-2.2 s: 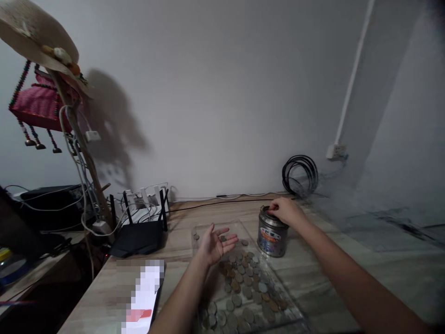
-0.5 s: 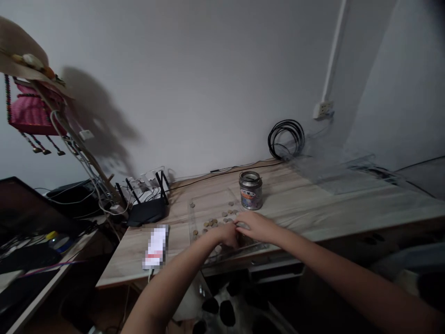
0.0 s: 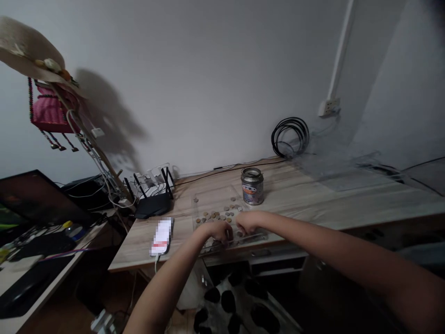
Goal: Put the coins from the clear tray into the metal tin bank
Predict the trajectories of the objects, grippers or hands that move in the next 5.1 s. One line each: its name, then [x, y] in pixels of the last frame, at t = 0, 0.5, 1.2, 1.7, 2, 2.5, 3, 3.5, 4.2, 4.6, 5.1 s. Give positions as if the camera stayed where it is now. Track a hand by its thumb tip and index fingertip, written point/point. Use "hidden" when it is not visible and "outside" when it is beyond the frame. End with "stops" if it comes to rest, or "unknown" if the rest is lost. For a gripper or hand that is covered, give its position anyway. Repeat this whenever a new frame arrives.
handful of coins: hidden [208, 219] [191, 223] [187, 227] [187, 229] [192, 230] [200, 226] [195, 230] [203, 230] [206, 229] [198, 231]
left hand: [225, 245]/[229, 243] [211, 212]/[211, 210] [189, 221]/[189, 211] [184, 225]/[185, 215] [184, 226]/[185, 217] [189, 226]/[189, 219] [197, 222]/[196, 216] [194, 224]/[192, 224] [202, 225]/[200, 222] [205, 225]/[204, 220] [195, 221]/[193, 226]
right hand: [248, 232]/[245, 233] [245, 236]/[242, 235] [208, 238]/[205, 226] unknown

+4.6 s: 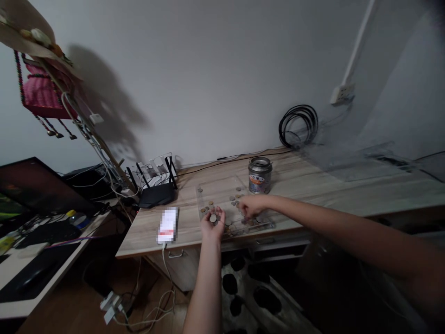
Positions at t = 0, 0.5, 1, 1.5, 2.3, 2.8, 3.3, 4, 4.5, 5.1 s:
handful of coins: [213, 218] [207, 219] [205, 207] [211, 184] [217, 189] stops
small metal coin: hidden hidden hidden [217, 178] [257, 157] hidden hidden hidden hidden hidden
small metal coin: hidden hidden hidden hidden hidden [221, 180] [258, 159] hidden hidden hidden
left hand: [213, 213]/[212, 209] [203, 210]/[201, 215] [205, 200]/[205, 198] [213, 178]/[215, 181] [224, 180]/[222, 186] [220, 179]/[223, 183] [220, 185]/[223, 183] [224, 179]/[223, 185] [223, 178]/[222, 184] [220, 181]/[223, 183]

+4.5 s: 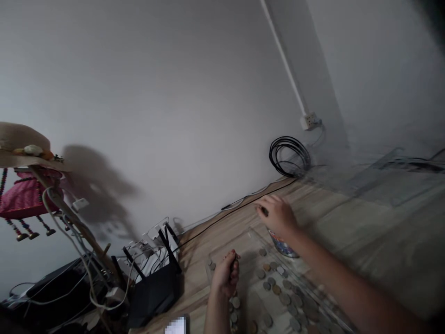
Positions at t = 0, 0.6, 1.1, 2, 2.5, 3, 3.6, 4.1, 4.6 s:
small metal coin: hidden hidden hidden hidden hidden hidden [229, 264] [276, 210] [271, 213]
left hand: [236, 250]/[238, 258] [234, 253]/[239, 255] [228, 255]/[233, 250] [230, 253]/[238, 255] [230, 254]/[237, 255] [224, 254]/[226, 254] [221, 253]/[219, 254] [230, 259]/[231, 253] [233, 254]/[234, 258]
right hand: [256, 211]/[252, 211] [259, 211]/[255, 213] [244, 227]/[241, 229] [266, 208]/[268, 211] [270, 207]/[271, 207] [237, 239]/[239, 246] [230, 263]/[230, 267] [277, 207]/[278, 210] [270, 212]/[272, 210]

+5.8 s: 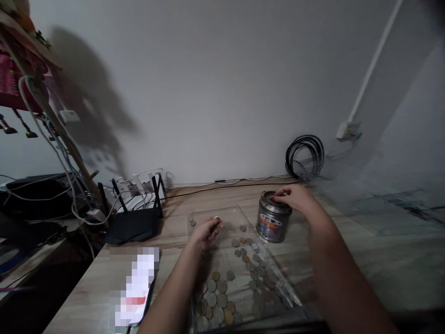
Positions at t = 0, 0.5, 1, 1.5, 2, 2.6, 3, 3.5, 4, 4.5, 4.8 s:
small metal coin: [218, 219] [220, 218] [260, 192] [259, 191] hidden hidden hidden hidden hidden hidden hidden
small metal coin: hidden hidden hidden hidden hidden hidden [225, 217] [274, 198] hidden hidden hidden
small metal coin: hidden hidden hidden hidden hidden hidden hidden hidden [218, 223] [277, 194] [271, 194]
left hand: [220, 218]/[219, 222] [224, 220]/[223, 225] [223, 227]/[226, 225] [224, 221]/[221, 224] [219, 221]/[219, 221] [226, 225]/[224, 218] [224, 221]/[226, 220] [218, 224]/[220, 216] [227, 230]/[227, 213] [214, 217]/[218, 216] [213, 214]/[224, 218]
right hand: [274, 195]/[276, 195] [221, 223]/[217, 220] [261, 193]/[258, 192] [259, 190]/[256, 191] [246, 199]/[244, 200] [237, 205]/[235, 208] [229, 213]/[227, 215] [276, 196]/[275, 198] [223, 221]/[221, 225] [278, 193]/[276, 193] [273, 193]/[270, 193]

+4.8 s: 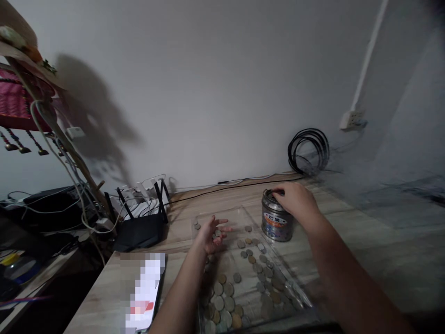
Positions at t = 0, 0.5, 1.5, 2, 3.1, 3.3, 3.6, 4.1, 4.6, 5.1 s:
handful of coins: hidden hidden hidden hidden hidden hidden [234, 293] [235, 310] [237, 284] [212, 280]
left hand: [216, 216]/[227, 220] [216, 215]/[228, 222] [204, 210]/[223, 211] [211, 210]/[224, 215] [236, 294]/[228, 273] [239, 311]/[238, 299] [239, 321]/[245, 301] [240, 324]/[245, 331] [235, 262]/[244, 267] [212, 264]/[211, 264]
right hand: [274, 191]/[271, 191] [221, 233]/[221, 238] [218, 235]/[216, 237] [277, 194]/[277, 198] [251, 276]/[251, 265] [275, 309]/[265, 293] [284, 314]/[263, 293] [260, 301]/[264, 293] [250, 276]/[246, 271] [266, 313]/[247, 292]

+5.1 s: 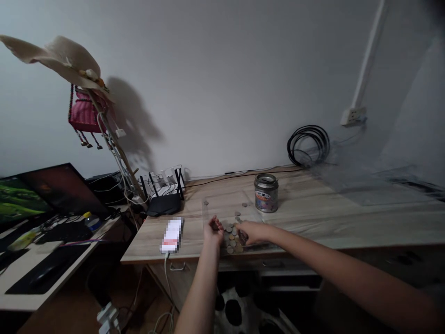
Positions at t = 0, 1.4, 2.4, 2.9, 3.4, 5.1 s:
handful of coins: [216, 227] [214, 228] [216, 228] [216, 228] [221, 224] [219, 198]
left hand: [216, 219]/[215, 218] [212, 222]/[213, 220] [215, 220]/[215, 219] [215, 221]/[216, 219] [222, 217]/[222, 214] [224, 192]/[223, 193]
right hand: [249, 246]/[238, 238] [251, 244]/[248, 248] [266, 243]/[261, 238] [256, 241]/[257, 236] [237, 220]/[237, 220] [225, 191]/[224, 189]

